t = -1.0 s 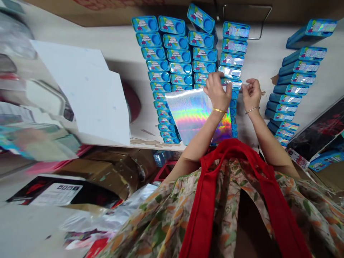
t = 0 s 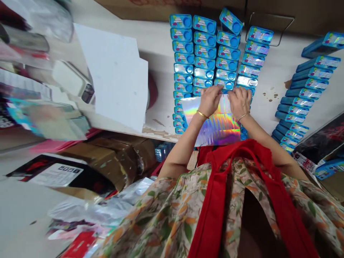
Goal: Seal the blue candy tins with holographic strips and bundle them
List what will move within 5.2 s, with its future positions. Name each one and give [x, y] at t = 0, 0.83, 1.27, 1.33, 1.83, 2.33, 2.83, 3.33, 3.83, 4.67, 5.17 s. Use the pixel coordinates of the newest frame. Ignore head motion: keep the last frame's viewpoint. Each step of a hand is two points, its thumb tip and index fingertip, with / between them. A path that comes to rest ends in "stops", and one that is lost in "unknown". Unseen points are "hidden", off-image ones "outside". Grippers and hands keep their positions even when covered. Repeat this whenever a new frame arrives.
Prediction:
holographic strip: hidden [218, 109] [229, 103] [232, 103] [248, 93] [246, 91] [244, 99] [244, 99] [244, 99] hidden hidden
holographic strip: hidden hidden hidden hidden hidden hidden hidden [207, 119] [241, 109] [245, 100] [243, 107]
left hand: [221, 93]/[223, 90] [217, 112]/[219, 112] [221, 97]/[217, 101] [227, 96]/[222, 101] [244, 87]/[242, 89] [245, 86]/[236, 80] [211, 96]/[211, 96] [207, 110]/[205, 111] [235, 99]/[229, 103] [245, 93]/[237, 88] [204, 95]/[203, 93]
right hand: [228, 96]/[226, 92] [225, 90]/[227, 94] [242, 104]/[233, 104] [243, 103]/[238, 106] [256, 91]/[253, 97] [253, 98]/[251, 92] [216, 96]/[216, 97] [215, 93]/[215, 96] [249, 104]/[247, 109] [251, 106]/[247, 101] [213, 101]/[209, 95]

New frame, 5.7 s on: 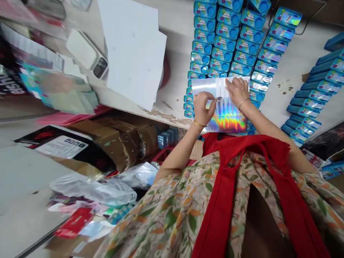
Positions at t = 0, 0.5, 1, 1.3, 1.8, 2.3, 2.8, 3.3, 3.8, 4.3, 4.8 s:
holographic strip: [218, 98] [257, 100] [256, 98] [255, 97] hidden hidden hidden hidden hidden hidden hidden
holographic strip: hidden hidden hidden hidden hidden [212, 95] [246, 106] [255, 104] [252, 103] hidden hidden
left hand: [217, 98]/[214, 100] [251, 95]/[245, 98] [253, 95]/[247, 91] [255, 91]/[247, 89] [214, 77]/[214, 73] [212, 97]/[209, 98] [240, 100]/[235, 105] [252, 101]/[246, 104] [253, 98]/[244, 95] [207, 76]/[207, 73] [208, 86]/[205, 87]
right hand: [225, 84]/[224, 80] [266, 100]/[261, 107] unknown

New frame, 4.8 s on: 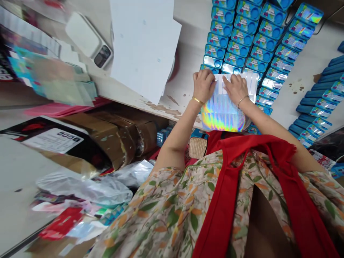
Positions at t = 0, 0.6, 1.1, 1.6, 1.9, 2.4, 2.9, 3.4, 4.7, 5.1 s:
holographic sticker sheet: [227, 103] [225, 103] [225, 103] [225, 103] [225, 103] [225, 104] [221, 97] [219, 100] [224, 102] [227, 101]
holographic strip: hidden [232, 107] [263, 110] [260, 109] [260, 108] hidden hidden hidden hidden hidden
holographic strip: hidden hidden hidden hidden hidden hidden [202, 77] [218, 104] hidden hidden
left hand: [219, 82]/[215, 83] [229, 106]/[223, 109] [257, 108]/[255, 110] [258, 106]/[254, 101] [254, 99]/[249, 98] [213, 78]/[207, 78] [206, 82]/[204, 83] [212, 99]/[206, 105] [196, 79]/[197, 79] [197, 84]/[201, 80]
right hand: [222, 87]/[222, 76] [246, 100]/[235, 105] [273, 110]/[272, 116] [268, 110]/[266, 111] [274, 113]/[271, 110] [210, 73]/[213, 72] [205, 67]/[209, 75] [232, 96]/[223, 100] [199, 73]/[201, 79] [200, 72]/[205, 77]

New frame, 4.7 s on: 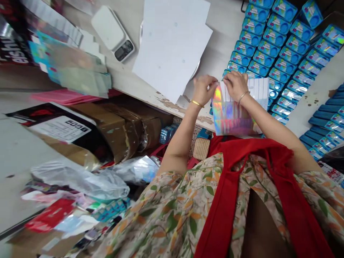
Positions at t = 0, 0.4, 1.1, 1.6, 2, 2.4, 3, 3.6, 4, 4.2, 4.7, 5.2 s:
holographic strip: hidden hidden [221, 59] [219, 60] [212, 82] [204, 94] [274, 102] [272, 100] [275, 121] [275, 129] [271, 131] [271, 130]
holographic strip: hidden hidden hidden hidden hidden [228, 111] [276, 126] [273, 125] hidden hidden hidden hidden
left hand: [217, 83]/[217, 83] [217, 88]/[221, 84] [216, 82]/[218, 68] [216, 83]/[218, 66] [213, 100]/[212, 86] [218, 109]/[199, 88] [275, 119]/[277, 103] [272, 122]/[272, 107] [279, 126]/[272, 121] [274, 125]/[267, 126] [267, 128]/[263, 129] [271, 127]/[267, 125]
right hand: [222, 78]/[222, 83] [222, 76]/[225, 82] [222, 75]/[224, 80] [223, 76]/[224, 81] [222, 75]/[224, 79] [247, 98]/[232, 105] [283, 126]/[283, 130] [278, 124]/[278, 126] [296, 125]/[286, 122] [289, 132]/[278, 132] [278, 133]/[276, 138] unknown

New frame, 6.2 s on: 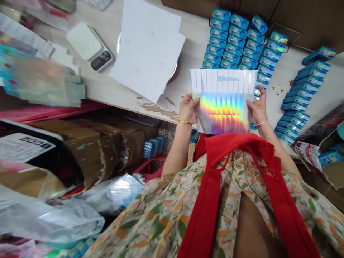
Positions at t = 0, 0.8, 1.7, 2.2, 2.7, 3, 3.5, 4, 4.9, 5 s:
holographic sticker sheet: [223, 102] [223, 106] [214, 94] [214, 88] stops
holographic strip: hidden hidden hidden hidden [236, 101] [241, 108] [252, 126] stops
long row of blue candy tins: [258, 95] [258, 95] [258, 95] [258, 95] [258, 95] [258, 95] [258, 95] [258, 95] [256, 109] [256, 109]
left hand: [200, 96]/[196, 97] [220, 76]/[207, 76] [224, 79]/[223, 82] [238, 77]/[238, 78] [233, 98]/[230, 101] [236, 102]/[230, 105] [246, 123]/[244, 124] [247, 122]/[243, 122] [247, 130]/[256, 108] [248, 130]/[255, 109]
right hand: [247, 98]/[255, 87] [205, 84]/[222, 92] [233, 80]/[240, 86] [240, 68]/[238, 80] [243, 71]/[238, 78] [256, 102]/[243, 108] [258, 128]/[257, 132] [256, 126]/[255, 129] [251, 78]/[258, 67] [248, 80]/[254, 69]

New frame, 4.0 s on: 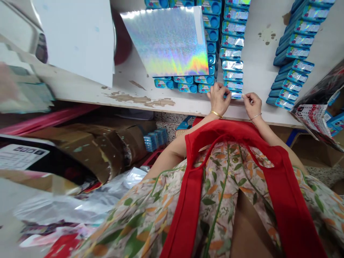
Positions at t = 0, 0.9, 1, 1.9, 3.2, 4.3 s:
holographic sticker sheet: [169, 43] [169, 43] [169, 43] [169, 43] [169, 43] [185, 46]
long row of blue candy tins: [233, 66] [234, 70] [234, 70] [266, 61] stops
short row of blue candy tins: [235, 17] [235, 17] [235, 17] outside outside outside
left hand: [231, 91]/[228, 94] [235, 103]/[241, 70] [236, 103]/[240, 71] [230, 19]/outside [272, 22]/outside [200, 12]/[207, 19]
right hand: [243, 94]/[244, 100] [222, 19]/outside [220, 24]/[228, 4] outside outside outside/[213, 22]

